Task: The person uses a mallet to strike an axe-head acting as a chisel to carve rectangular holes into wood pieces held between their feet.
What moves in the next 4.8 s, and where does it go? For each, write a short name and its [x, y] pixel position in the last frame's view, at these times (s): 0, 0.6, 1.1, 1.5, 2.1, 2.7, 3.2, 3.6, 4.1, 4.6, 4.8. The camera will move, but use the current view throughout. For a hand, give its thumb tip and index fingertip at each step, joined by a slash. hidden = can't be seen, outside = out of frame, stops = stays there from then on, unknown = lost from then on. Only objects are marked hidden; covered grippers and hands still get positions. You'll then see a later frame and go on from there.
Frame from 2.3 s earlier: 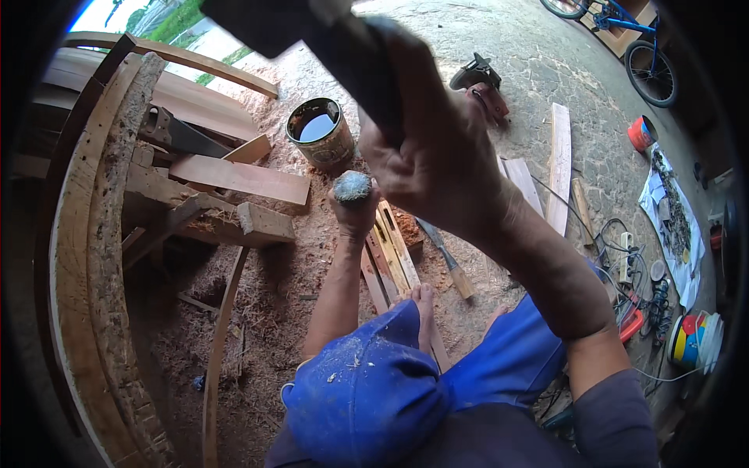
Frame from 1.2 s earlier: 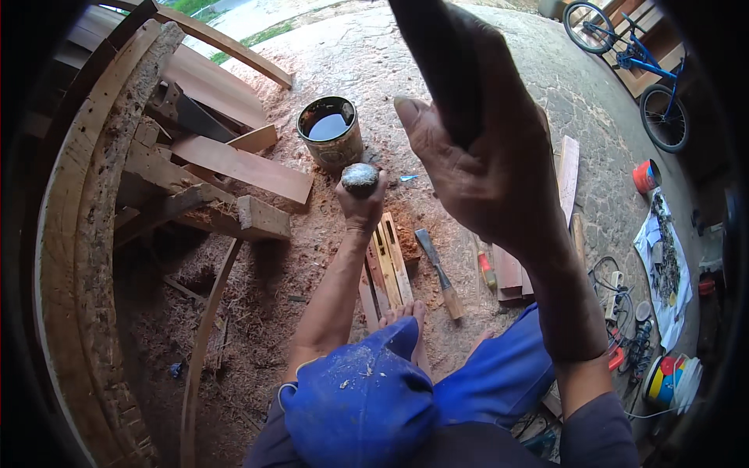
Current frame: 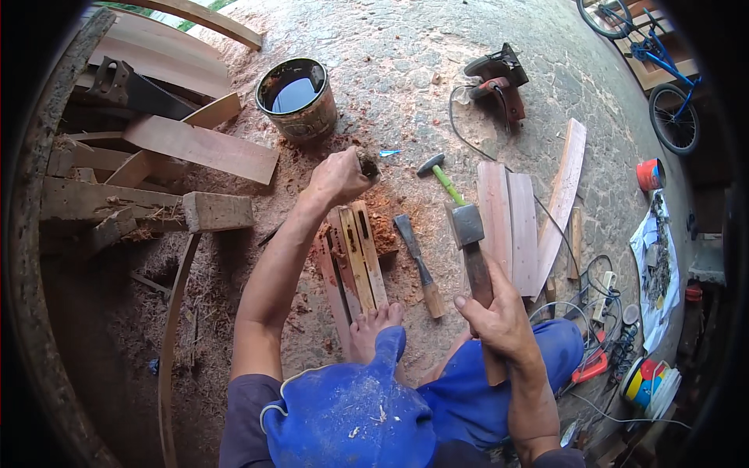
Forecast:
hatchet with wooden handle: [477, 271] [461, 275] [456, 279] [456, 279] [448, 274] [360, 212] [355, 130] [364, 208] [369, 222] [355, 217] [363, 227]
long chisel with mushroomed handle: [366, 171] [305, 160] [314, 172] [316, 170] [320, 171] [320, 173] [320, 174] hidden hidden hidden hidden
left hand: [376, 186]/[356, 174] [349, 144]/[331, 152] [357, 159]/[340, 166] [357, 159]/[342, 164] [356, 161]/[345, 167] [361, 177]/[346, 157] [356, 167]/[347, 168] [358, 162]/[350, 151] [371, 185]/[361, 166] stops
right hand: [462, 298]/[477, 251] [447, 307]/[455, 255] [442, 306]/[451, 250] [441, 308]/[450, 254] [434, 306]/[445, 245] [408, 254]/[390, 192] [408, 233]/[394, 124] [415, 250]/[398, 181] [415, 253]/[394, 192] [411, 241]/[381, 173] [419, 265]/[393, 200]

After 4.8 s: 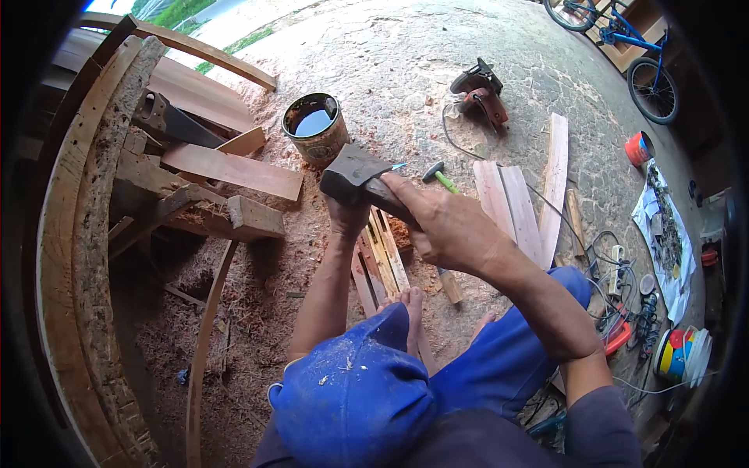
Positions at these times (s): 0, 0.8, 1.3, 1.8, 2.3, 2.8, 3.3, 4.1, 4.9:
hatchet with wooden handle: [377, 192] [356, 39] [388, 198] [391, 219] [381, 195] [352, 153] [422, 181] [481, 203] [465, 207]
long chisel with mushroomed handle: hidden [339, 181] hidden hidden hidden [350, 200] [348, 185] [327, 162] [343, 145]
left hand: [381, 180]/[372, 167] [368, 174]/[359, 176] [380, 193]/[375, 183] [395, 211]/[384, 194] [377, 176]/[376, 171] [354, 144]/[350, 139] [353, 151]/[354, 157] [361, 149]/[345, 154] [370, 141]/[349, 137]
right hand: [422, 217]/[395, 170] [402, 134]/[387, 42] [427, 235]/[407, 176] [426, 243]/[402, 196] [418, 213]/[403, 186] [400, 170]/[373, 143] [418, 200]/[415, 158] [470, 230]/[470, 190] [459, 234]/[459, 194]

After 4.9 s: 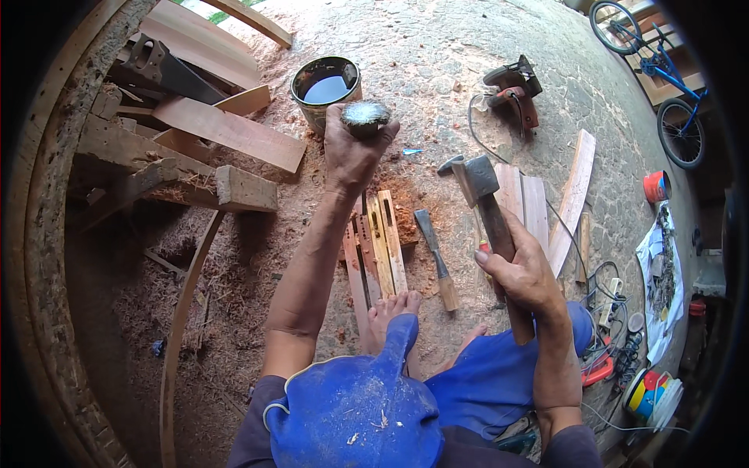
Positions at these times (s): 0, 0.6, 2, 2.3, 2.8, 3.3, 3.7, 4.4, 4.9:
hatchet with wooden handle: [494, 225] [491, 228] [430, 85] [393, 140] [385, 135] outside [608, 160] [389, 159] [391, 136]
long chisel with mushroomed handle: [364, 122] [346, 127] [352, 136] [352, 142] [353, 150] [362, 134] [352, 143] hidden hidden
left hand: [398, 123]/[373, 113] [374, 118]/[367, 119] [382, 138]/[375, 133] [388, 133]/[380, 119] [396, 138]/[390, 126] [393, 137]/[389, 131] [383, 140]/[376, 136] [391, 157]/[382, 150] [391, 125]/[387, 117]
right hand: [482, 256]/[488, 206] [479, 256]/[486, 208] [445, 159]/[456, 64] [428, 180]/[415, 123] [431, 177]/[414, 128] [463, 66]/[470, 8] outside [425, 194]/[419, 138] [432, 165]/[410, 126]

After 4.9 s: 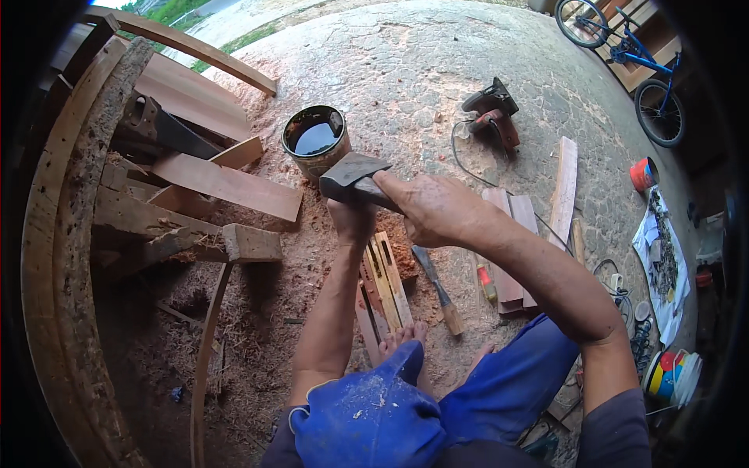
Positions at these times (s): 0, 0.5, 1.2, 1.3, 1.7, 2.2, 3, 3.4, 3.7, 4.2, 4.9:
hatchet with wooden handle: [367, 187] [466, 268] [483, 268] [480, 267] [474, 267] [391, 218] [403, 236] [391, 241] [389, 216] [348, 145] [343, 162]
long chisel with mushroomed handle: hidden [341, 196] [324, 204] [324, 204] [324, 207] [338, 235] [353, 219] [353, 230] [329, 180] [338, 170] [359, 233]
left hand: [367, 170]/[361, 163] [357, 161]/[357, 168] [352, 190]/[347, 204] [351, 191]/[345, 201] [352, 196]/[347, 206] [371, 219]/[361, 210] [380, 216]/[373, 210] [379, 222]/[372, 219] [363, 185]/[356, 183] [360, 163]/[356, 157] [352, 160]/[350, 158]
right hand: [409, 209]/[384, 174] [456, 291]/[462, 243] [471, 291]/[474, 245] [469, 292]/[472, 245] [463, 290]/[467, 245] [424, 276]/[416, 218] [430, 267]/[421, 197] [427, 265]/[416, 204] [423, 260]/[409, 200] [402, 187]/[374, 156] [383, 158]/[363, 153]

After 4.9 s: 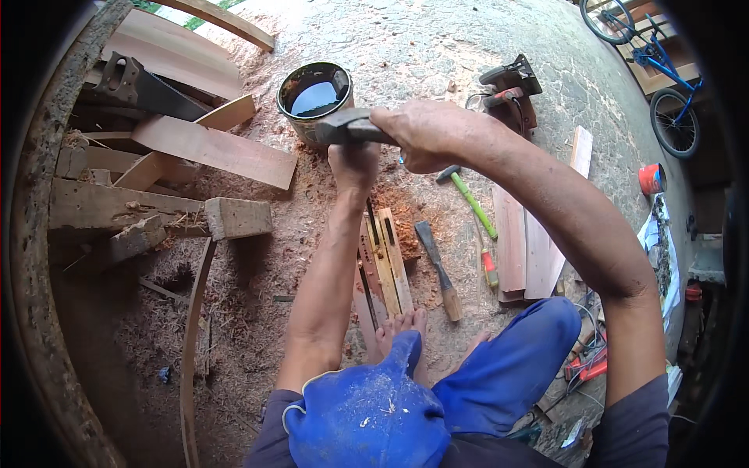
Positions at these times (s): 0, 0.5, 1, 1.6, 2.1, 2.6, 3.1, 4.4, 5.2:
hatchet with wooden handle: [363, 129] [364, 145] [513, 263] [526, 275] [508, 284] [507, 287] [498, 292] [475, 270] [466, 260]
long chisel with mushroomed handle: [370, 208] [353, 196] [359, 181] [369, 199] [328, 168] [346, 226] [367, 227] [397, 306] [324, 228]
left hand: [369, 127]/[367, 123] [352, 128]/[348, 128] [364, 134]/[360, 140] [387, 217]/[364, 191] [353, 170]/[326, 151] [379, 195]/[377, 198] [399, 211]/[390, 216] [423, 346]/[424, 343] [344, 212]/[318, 207]
right hand: [412, 130]/[387, 121] [426, 169]/[392, 146] [495, 297]/[498, 258] [508, 293]/[512, 272] [491, 309]/[494, 279] [491, 309]/[493, 279] [479, 318]/[489, 268] [458, 294]/[467, 239] [461, 280]/[470, 248]

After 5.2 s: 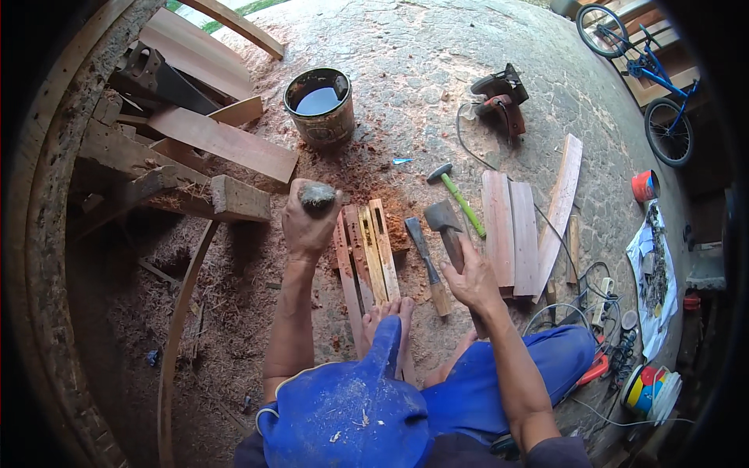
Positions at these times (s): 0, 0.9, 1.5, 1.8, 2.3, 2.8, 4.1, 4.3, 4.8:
hatchet with wooden handle: [453, 248] [454, 248] [452, 249] [453, 248] [458, 239] [457, 235] [380, 182] [396, 109] [452, 220]
long chisel with mushroomed handle: [317, 199] [297, 266] stops
wide flat chisel with wooden handle: [428, 266] [428, 259] [305, 193] [321, 206] [327, 199] [329, 198] [361, 194] [351, 173] [324, 181]
left hand: [338, 195]/[315, 191] [339, 251]/[324, 220] [327, 170]/[311, 164] [344, 188]/[336, 194] [357, 190]/[347, 194] [357, 186]/[348, 191] [386, 176]/[379, 166] [376, 175]/[370, 172] [349, 168]/[342, 178]
right hand: [448, 267]/[457, 237] [430, 279]/[436, 270] [451, 269]/[464, 253] [453, 271]/[462, 257] [447, 246]/[453, 240] [446, 248]/[450, 237] [421, 204]/[405, 169] [417, 178]/[406, 132] [435, 248]/[440, 203]

